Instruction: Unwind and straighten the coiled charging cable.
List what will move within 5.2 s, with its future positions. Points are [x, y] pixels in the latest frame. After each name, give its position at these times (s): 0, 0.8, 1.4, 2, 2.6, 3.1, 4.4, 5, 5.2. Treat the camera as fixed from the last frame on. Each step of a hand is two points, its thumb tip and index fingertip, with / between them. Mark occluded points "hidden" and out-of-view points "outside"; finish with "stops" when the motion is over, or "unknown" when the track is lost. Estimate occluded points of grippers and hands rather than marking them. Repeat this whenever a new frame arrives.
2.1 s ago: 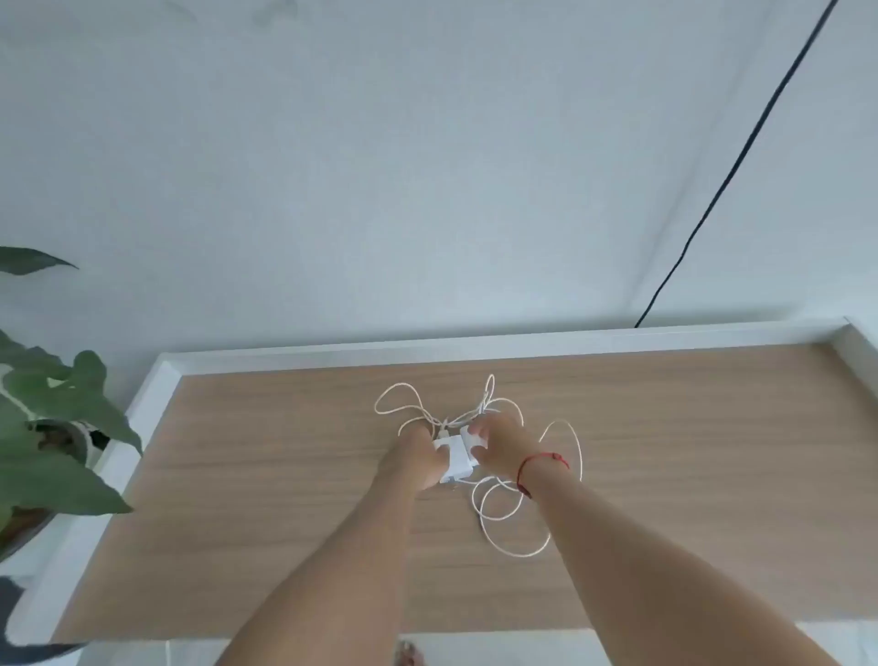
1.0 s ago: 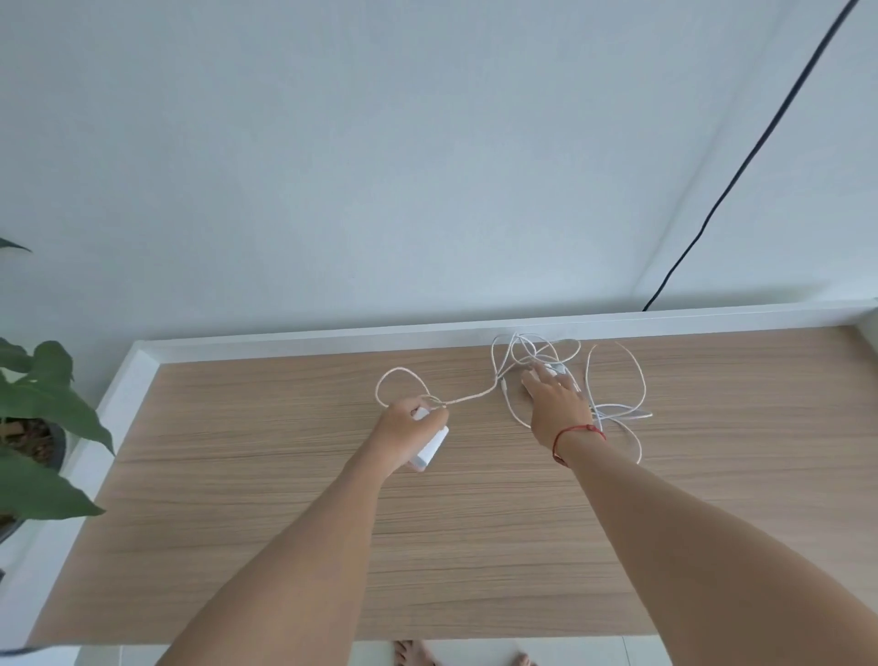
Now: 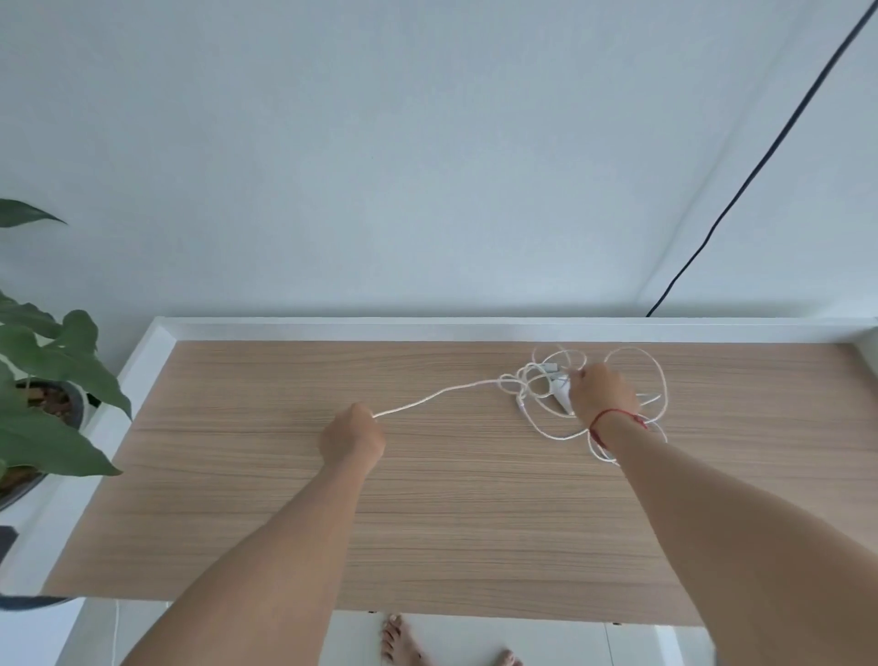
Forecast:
larger white charger with cable: [384, 413] [356, 445] [462, 367] [423, 446] [393, 455] [404, 444] [442, 399] [455, 391] [456, 381]
smaller white charger with cable: [562, 390] [619, 406] stops
left hand: [360, 424]/[366, 422] [437, 406]/[414, 347] [451, 359]/[427, 393] [487, 406]/[494, 364] [402, 359]/[384, 354] [419, 288]/[412, 324] [440, 351]/[418, 363] [450, 345]/[452, 354] [443, 335]/[450, 341]
right hand: [578, 370]/[580, 385] [516, 351]/[514, 372] [555, 337]/[567, 359] [501, 346]/[503, 368] [503, 356]/[541, 374] [536, 331]/[554, 377] [614, 294]/[619, 325] [498, 361]/[498, 353] [482, 324]/[491, 353]

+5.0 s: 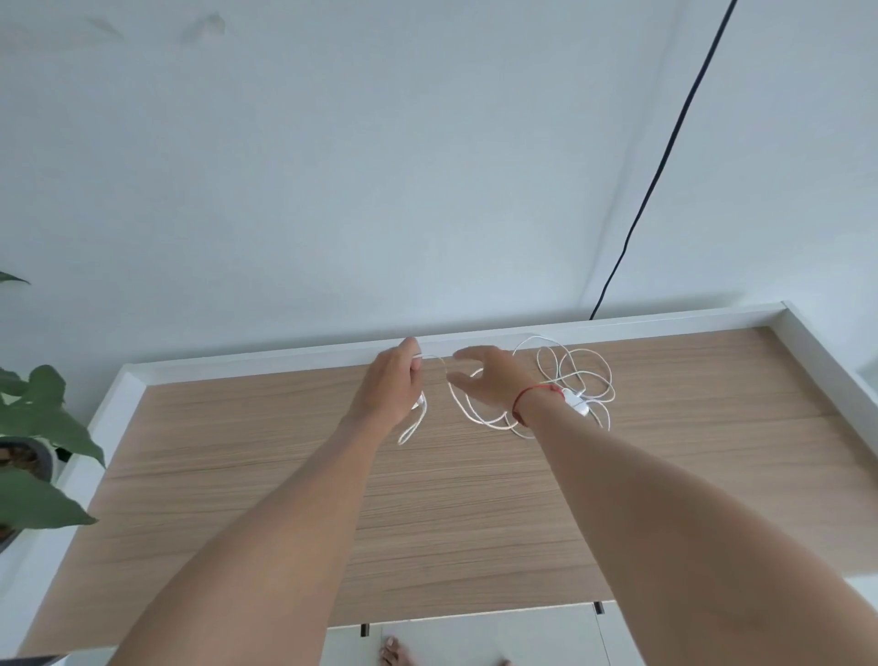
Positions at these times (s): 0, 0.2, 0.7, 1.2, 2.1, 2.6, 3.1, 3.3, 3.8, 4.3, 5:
larger white charger with cable: [416, 405] [415, 395] [372, 433] [355, 448] [239, 502] [237, 511] [240, 515] [242, 518] [256, 527] [255, 524] [206, 539]
left hand: [408, 363]/[409, 371] [400, 355]/[406, 359] [349, 357]/[353, 364] [325, 411]/[326, 417] [261, 496]/[266, 493] [287, 513]/[264, 494] [315, 508]/[282, 508] [328, 501]/[277, 508] [347, 501]/[288, 506] [345, 502]/[292, 495] [303, 513]/[227, 517]
right hand: [452, 373]/[454, 366] [433, 341]/[443, 367] [549, 223]/[553, 252] [611, 247]/[624, 284] [621, 413]/[684, 449] [638, 466]/[624, 460] [618, 489]/[614, 498] [626, 488]/[620, 487] [658, 461]/[743, 450] [615, 495]/[689, 469] [560, 480]/[598, 477]

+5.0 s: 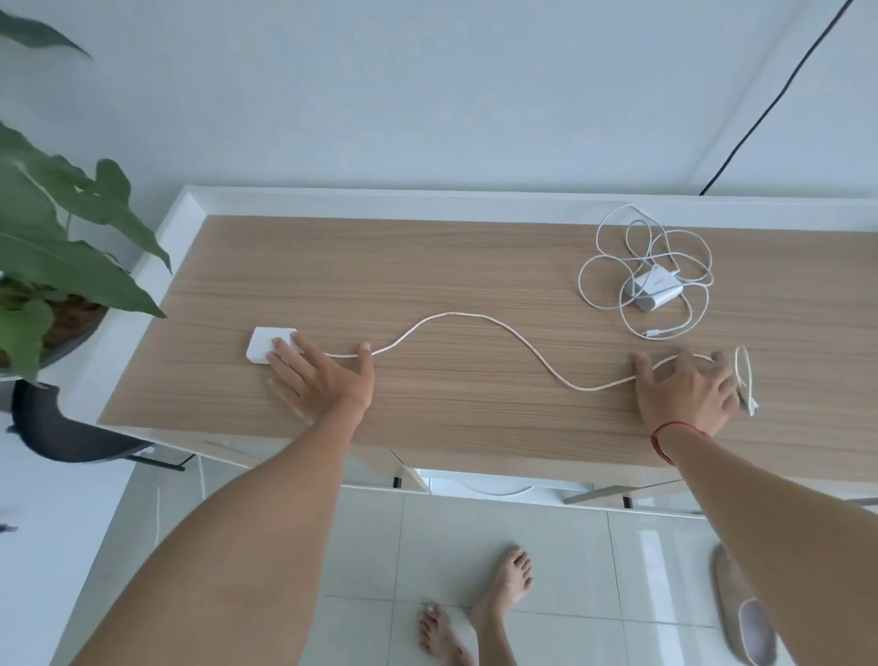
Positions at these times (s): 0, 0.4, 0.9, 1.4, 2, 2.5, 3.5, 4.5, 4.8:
larger white charger with cable: [270, 346] [266, 347] [259, 348] [253, 349] [255, 347] [458, 340] [479, 363] [479, 345] [461, 331]
left hand: [363, 345]/[288, 337] [387, 328]/[331, 307] [576, 362]/[549, 325] [562, 347]/[520, 316] [655, 351]/[631, 315] [772, 367]/[737, 328] [764, 343]/[716, 311] [761, 364]/[736, 330] [783, 357]/[749, 324]
right hand: [639, 354]/[679, 360] [632, 355]/[696, 350] [664, 365]/[688, 351] [777, 391]/[815, 384] [762, 369]/[777, 339] [845, 373]/[844, 348] outside outside outside

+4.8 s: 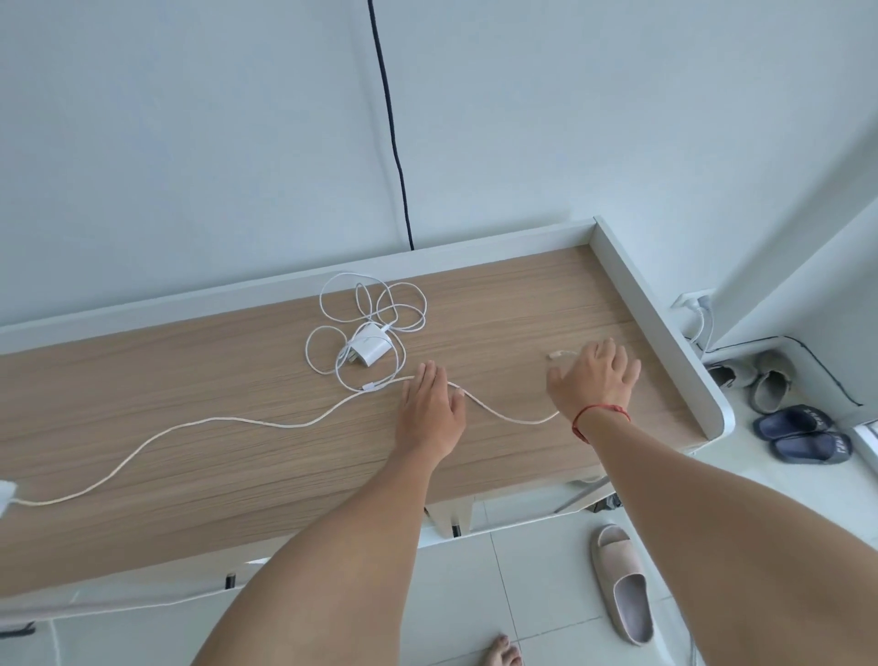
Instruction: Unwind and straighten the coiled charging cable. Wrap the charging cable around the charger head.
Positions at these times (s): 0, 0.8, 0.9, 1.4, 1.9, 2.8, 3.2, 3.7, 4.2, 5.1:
larger white charger with cable: [226, 419] outside outside outside stops
smaller white charger with cable: [370, 343] [370, 343] [370, 343] [370, 343] [370, 343] [365, 303] [310, 270] [130, 299] outside outside
left hand: [453, 385]/[436, 359] [352, 451]/[321, 421] [351, 453]/[319, 424] [303, 386]/[283, 377] [308, 335]/[307, 323] [325, 314]/[335, 325] [311, 286]/[304, 285] [126, 287]/[139, 302] outside/[1, 373] [48, 396]/[68, 379]
right hand: [560, 367]/[592, 356] [429, 413]/[441, 399] [429, 418]/[437, 412] [393, 353]/[416, 345] [374, 327]/[377, 341] [355, 273]/[368, 302] [305, 249]/[313, 271] [171, 284]/[183, 303] [47, 352]/[79, 360] [55, 379]/[65, 379]

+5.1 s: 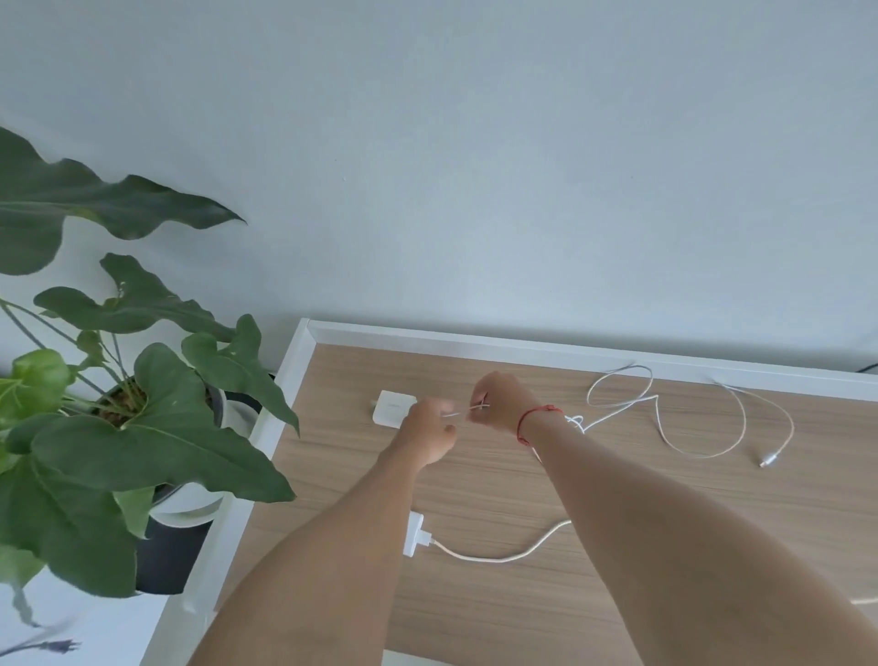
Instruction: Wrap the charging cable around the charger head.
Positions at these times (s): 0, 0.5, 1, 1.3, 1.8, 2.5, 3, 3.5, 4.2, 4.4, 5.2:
smaller white charger with cable: [394, 409] [388, 398] [411, 403] [405, 406] [459, 415] [480, 417] [483, 419] [498, 426] [493, 423] [491, 420] [570, 416]
left hand: [451, 424]/[455, 405] [435, 407]/[429, 432] [523, 416]/[517, 429] [483, 401]/[482, 416] [701, 398]/[697, 386] [680, 379]/[691, 390] [659, 398]/[619, 397] [767, 412]/[766, 446] [723, 364]/[705, 374] [729, 378]/[730, 363] [737, 353]/[723, 366]
right hand: [471, 414]/[474, 414] [604, 401]/[607, 408] [617, 380]/[637, 406] [773, 380]/[801, 414] [736, 400]/[740, 421] [793, 421]/[769, 408] [867, 416]/[844, 400] [807, 425]/[795, 416] outside outside outside

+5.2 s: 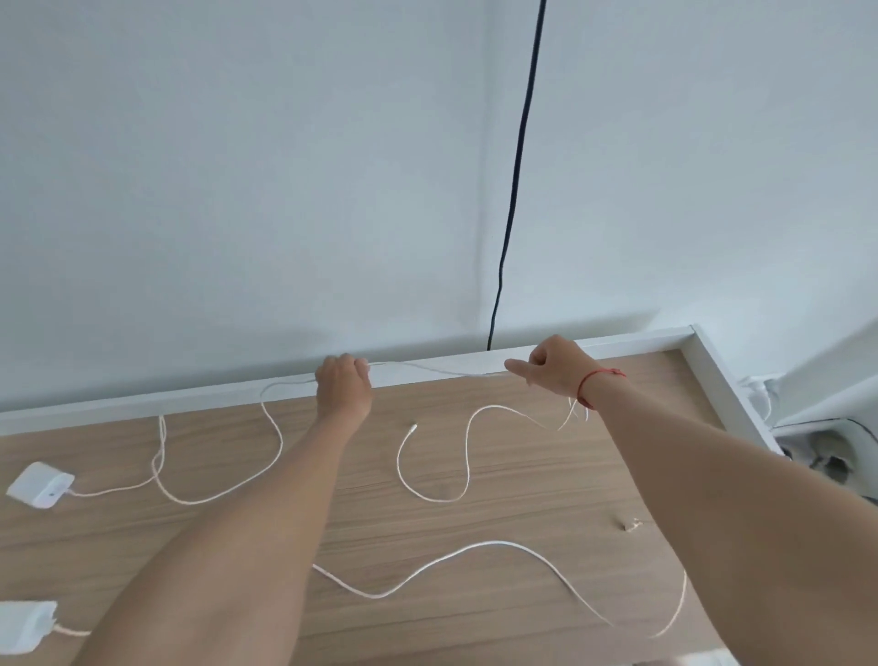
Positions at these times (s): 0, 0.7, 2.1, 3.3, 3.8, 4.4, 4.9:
larger white charger with cable: [22, 626] [22, 626] [22, 626] [22, 626] [22, 626] [22, 626] outside
smaller white charger with cable: [40, 486] [70, 481] [71, 480] [64, 481] [65, 479] [40, 488] [40, 488]
left hand: [352, 362]/[358, 374] [519, 359]/[517, 363] [457, 420]/[468, 421] [173, 470]/[164, 476] [134, 493]/[146, 460] outside/[18, 570] outside
right hand: [511, 364]/[541, 384] [529, 334]/[555, 355] [611, 377]/[617, 386] [248, 457]/[261, 460] [234, 466]/[238, 464] [107, 556]/[137, 524] [64, 637]/[89, 592]

